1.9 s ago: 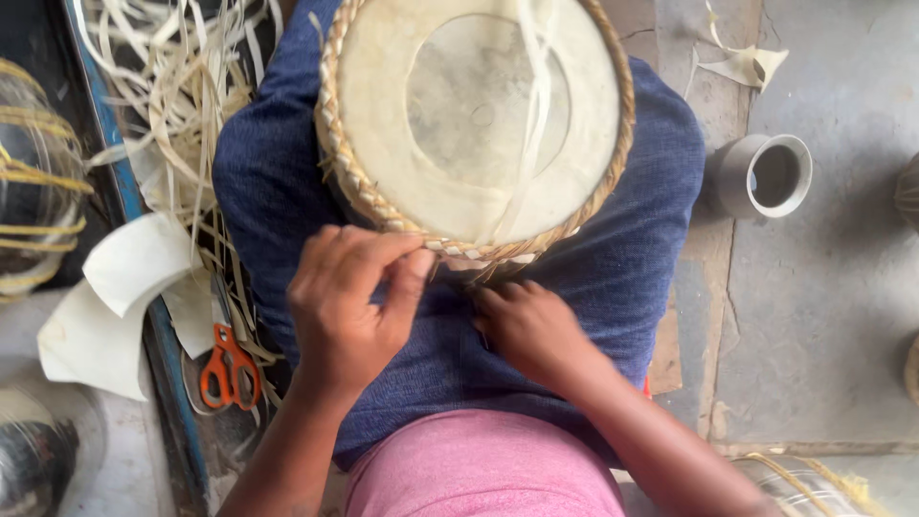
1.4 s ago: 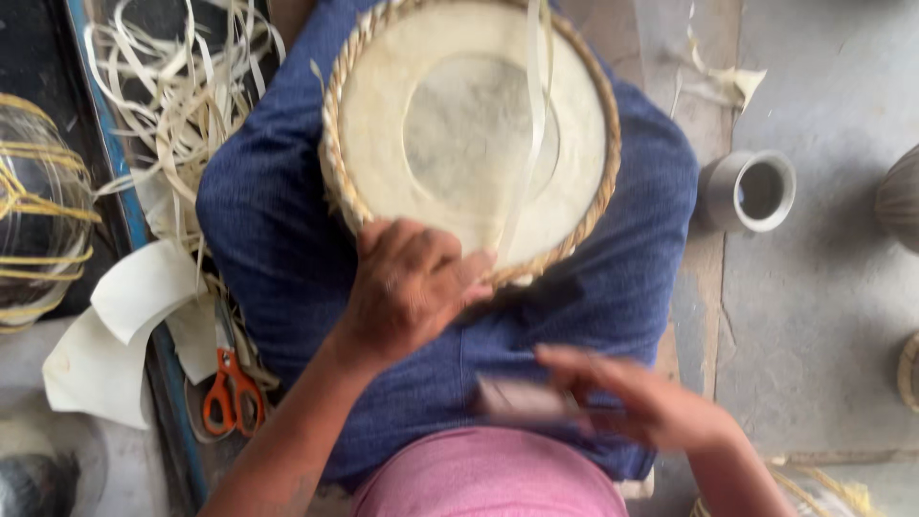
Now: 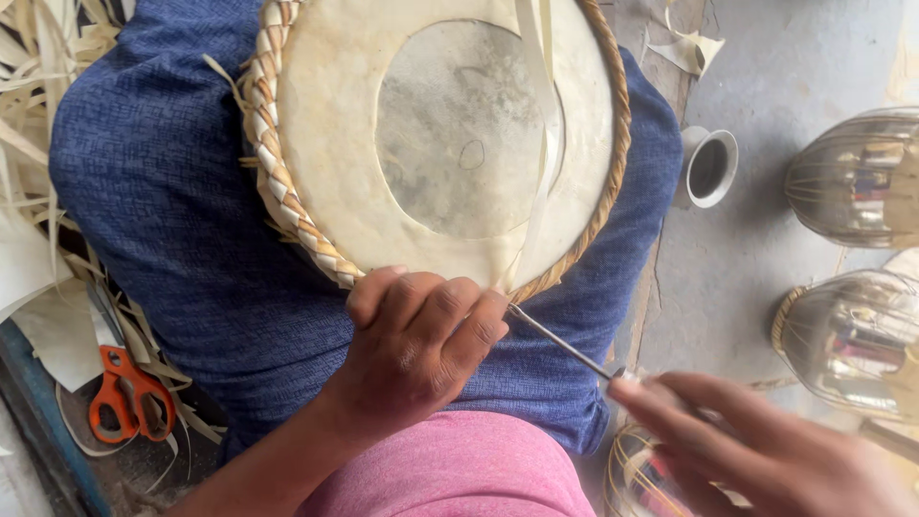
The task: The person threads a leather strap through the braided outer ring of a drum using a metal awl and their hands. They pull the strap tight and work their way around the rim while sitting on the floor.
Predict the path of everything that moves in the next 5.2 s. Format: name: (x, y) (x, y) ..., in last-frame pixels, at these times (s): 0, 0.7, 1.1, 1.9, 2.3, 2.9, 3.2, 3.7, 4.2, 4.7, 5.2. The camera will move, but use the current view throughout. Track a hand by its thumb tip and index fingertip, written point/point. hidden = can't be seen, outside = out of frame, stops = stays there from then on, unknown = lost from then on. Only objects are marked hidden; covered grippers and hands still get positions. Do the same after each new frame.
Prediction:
wooden-handled metal awl: (653, 395) (626, 385) (554, 391) (493, 384) stops
drum with braided rim: (448, 126) (435, 120) (427, 112) (448, 139) stops
long cream leather strap: (550, 136) (550, 136) (550, 136) (531, 125) (528, 120) (580, 134) (694, 65) hidden (648, 271) (692, 219) (622, 265)
long cream leather strap: hidden hidden hidden (553, 151) (518, 185) (514, 216) (521, 231) (656, 41) (613, 303) stops
left hand: (492, 322)/(500, 298) (484, 316)/(499, 293) (488, 315)/(503, 297) (530, 282)/(508, 269) (547, 272)/(526, 258) (595, 268)/(586, 254) (695, 274)/(684, 230) (743, 262)/(764, 263) (685, 229)/(791, 243) (621, 351)/(610, 326) (650, 378)/(649, 361)
right hand: (669, 446)/(634, 387) (619, 419)/(596, 357) (559, 422)/(552, 357) (541, 313)/(561, 255) (563, 262)/(557, 229) (624, 186)/(645, 168) (659, 250)/(671, 214) (654, 139)/(643, 44) (697, 343)/(627, 337) (626, 383)/(618, 353) (618, 375)/(613, 351)

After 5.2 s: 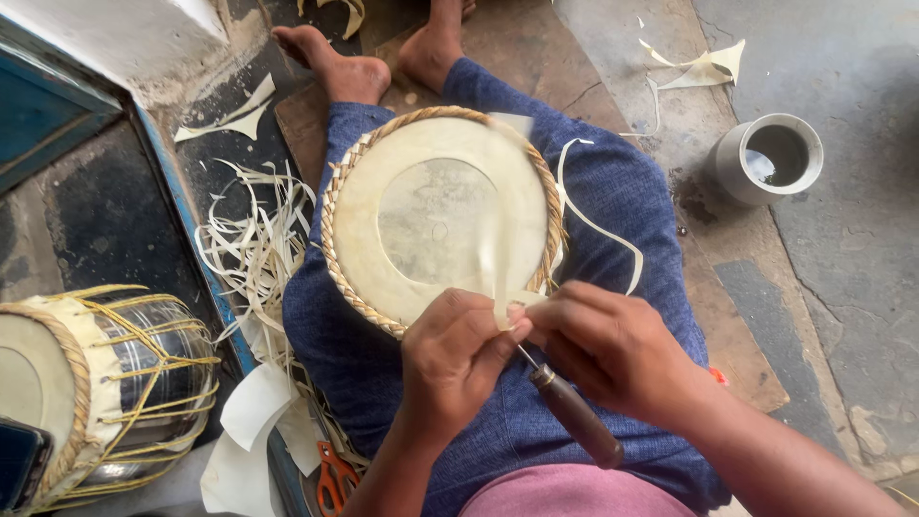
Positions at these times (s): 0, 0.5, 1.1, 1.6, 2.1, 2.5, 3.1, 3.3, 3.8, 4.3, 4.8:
wooden-handled metal awl: (560, 402) (560, 402) (557, 394) (551, 396) (542, 392) (692, 464) (545, 400) (545, 400) (545, 400) (545, 400) (541, 383)
long cream leather strap: (500, 258) (437, 233) (416, 210) (430, 203) (438, 196) (480, 196) (494, 233) (582, 364) (547, 342) (551, 374) (493, 305)
left hand: (532, 328)/(522, 315) (435, 304)/(421, 312) (452, 296)/(437, 302) (466, 295)/(449, 303) (476, 295)/(462, 305) (493, 316)/(476, 312) (486, 316)/(480, 306) (486, 318)/(482, 306) (485, 318)/(471, 318) (488, 332)/(477, 322) (494, 334)/(483, 318)
right hand: (540, 340)/(531, 323) (559, 389)/(563, 352) (532, 385)/(510, 375) (525, 395)/(512, 377) (507, 393)/(499, 373) (636, 469)/(632, 447) (517, 342)/(528, 341) (677, 421)/(706, 434) (559, 374)/(558, 341) (613, 411)/(615, 412) (573, 416)/(558, 394)

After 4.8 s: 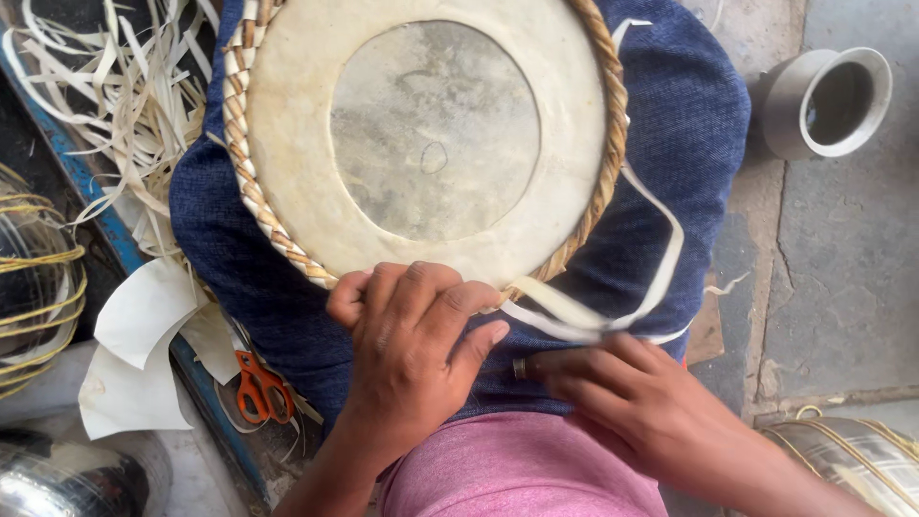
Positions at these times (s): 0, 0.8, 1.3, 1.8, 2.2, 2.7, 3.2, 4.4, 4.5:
wooden-handled metal awl: (543, 368) (718, 344) (651, 372) (679, 399) (672, 413) (633, 415) (608, 406) (597, 395) (607, 378)
left hand: (505, 320)/(494, 299) (499, 313)/(516, 287) (524, 333)/(511, 288) (527, 298)/(508, 280) (524, 292)/(504, 271) (503, 281)/(503, 261) (512, 288)/(503, 262) (510, 281)/(496, 274) (512, 281)/(494, 273)
right hand: (583, 417)/(570, 391) (824, 436)/(910, 389) (702, 419)/(801, 387) (702, 453)/(731, 397) (684, 463)/(663, 385) (625, 454)/(636, 376) (598, 448)/(608, 368) (580, 424)/(592, 357) (587, 411)/(597, 357)

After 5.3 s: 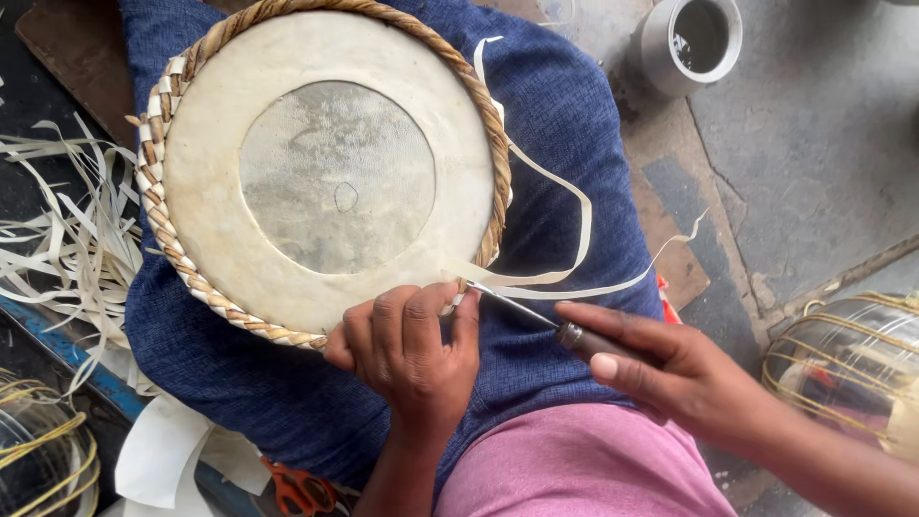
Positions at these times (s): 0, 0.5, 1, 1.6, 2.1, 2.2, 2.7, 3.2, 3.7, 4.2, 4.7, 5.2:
wooden-handled metal awl: (592, 346) (539, 333) (538, 329) (580, 353) (580, 353) (580, 353) (580, 353) (535, 335) (523, 327) (529, 331) (622, 367) (612, 360)
drum with braided rim: (327, 175) (327, 175) (327, 175) (327, 175) (327, 175) (327, 175) (327, 175) (327, 175) (327, 175) (322, 150) (300, 154) (332, 160)
long cream leather strap: (580, 258) (580, 258) (580, 258) (578, 291) (311, 405) (210, 414) (242, 232) (183, 214) (176, 156) (314, 116) (562, 312) (570, 306)
left hand: (470, 288)/(451, 289) (480, 297)/(459, 295) (487, 302)/(450, 282) (400, 221)/(393, 198) (450, 307)/(442, 282) (378, 308)/(386, 285) (523, 312)/(504, 292) (395, 268)/(380, 271) (391, 259)/(367, 271) (432, 260)/(416, 256) (437, 266)/(416, 265) (441, 290)/(426, 285)
right hand: (593, 365)/(558, 300) (561, 341)/(510, 303) (553, 333)/(505, 289) (645, 305)/(629, 292) (536, 326)/(511, 319) (543, 324)/(524, 319) (526, 312)/(522, 298) (523, 310)/(521, 275) (506, 328)/(484, 297) (507, 340)/(481, 305) (638, 389)/(606, 363) (475, 326)/(474, 289)

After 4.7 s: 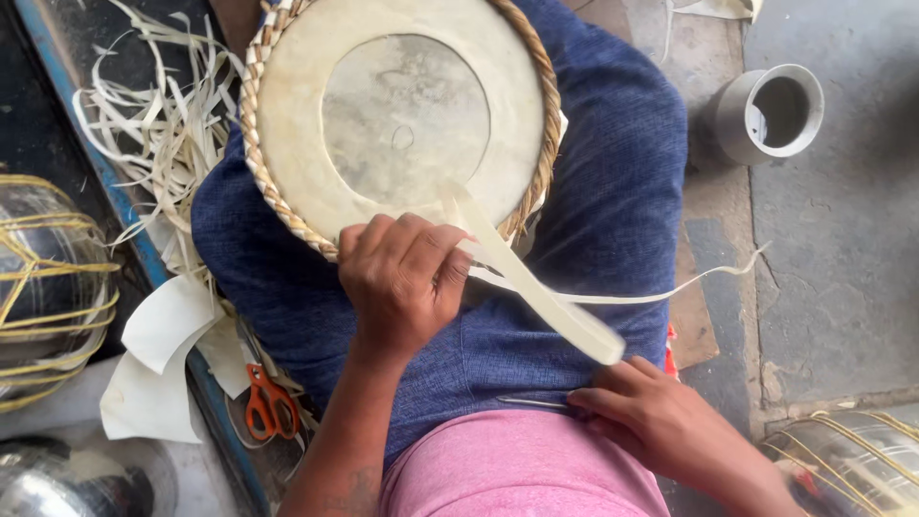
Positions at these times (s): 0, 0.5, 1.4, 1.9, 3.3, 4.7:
wooden-handled metal awl: (592, 414) (585, 405) (585, 405) (585, 405) (610, 377) (425, 185)
drum with braided rim: (402, 118) (425, 132) (425, 141) (426, 151) (405, 115) (405, 115)
long cream leather strap: (632, 300) (632, 300) (632, 300) (632, 300) (379, 439) (469, 290)
long cream leather strap: (567, 319) (573, 321) (500, 295) (518, 315) stops
left hand: (478, 243)/(459, 238) (472, 266)/(460, 259) (476, 267)/(463, 266) (459, 294)/(470, 268) (346, 296)/(370, 257) (378, 248)/(372, 261)
right hand: (601, 435)/(580, 402) (486, 311)/(495, 282) (531, 320)/(547, 323) (594, 343)/(589, 294) (627, 398)/(602, 345) (429, 331)/(431, 298)

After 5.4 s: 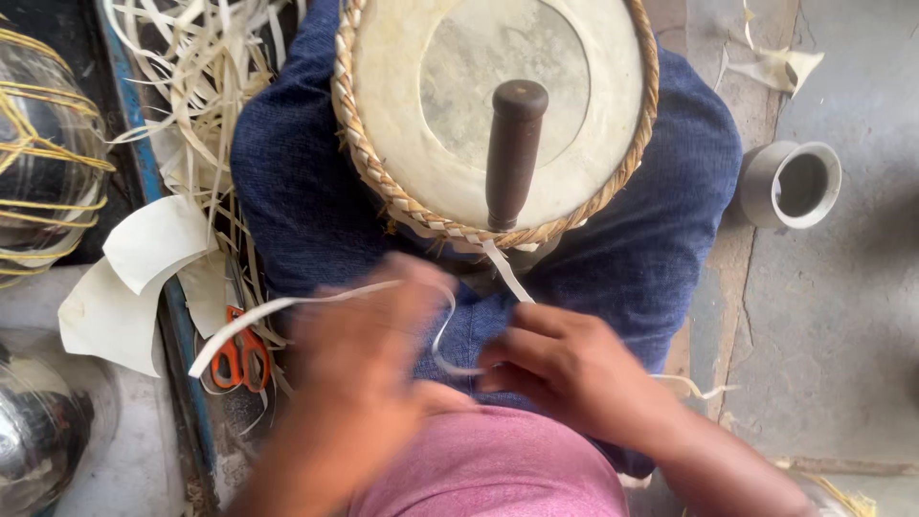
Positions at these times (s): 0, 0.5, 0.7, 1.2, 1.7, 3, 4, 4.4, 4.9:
wooden-handled metal awl: (511, 165) (511, 165) (511, 165) (496, 172) (511, 180) (518, 89) (581, 360) hidden hidden
drum with braided rim: (497, 83) (497, 83) (497, 83) (497, 83) (497, 83) (523, 64) (506, 89) stops
long cream leather strap: (416, 284) (331, 291) (329, 282) (327, 281) (333, 278) (383, 313) (383, 313) (726, 187) (649, 166)
left hand: (433, 389)/(403, 286) (464, 287)/(463, 281) (474, 277)/(472, 269) (490, 283)/(488, 273) (484, 285)/(485, 271) (510, 247)/(486, 213) (479, 322)/(453, 301) (488, 307)/(487, 304) (487, 294)/(495, 292)
right hand: (511, 382)/(509, 361) (561, 233)/(578, 216) (504, 146)/(526, 95) (481, 96)/(486, 93) (513, 89)/(517, 99) outside (543, 286)/(560, 239) (599, 214)/(609, 202) (564, 209)/(570, 215)

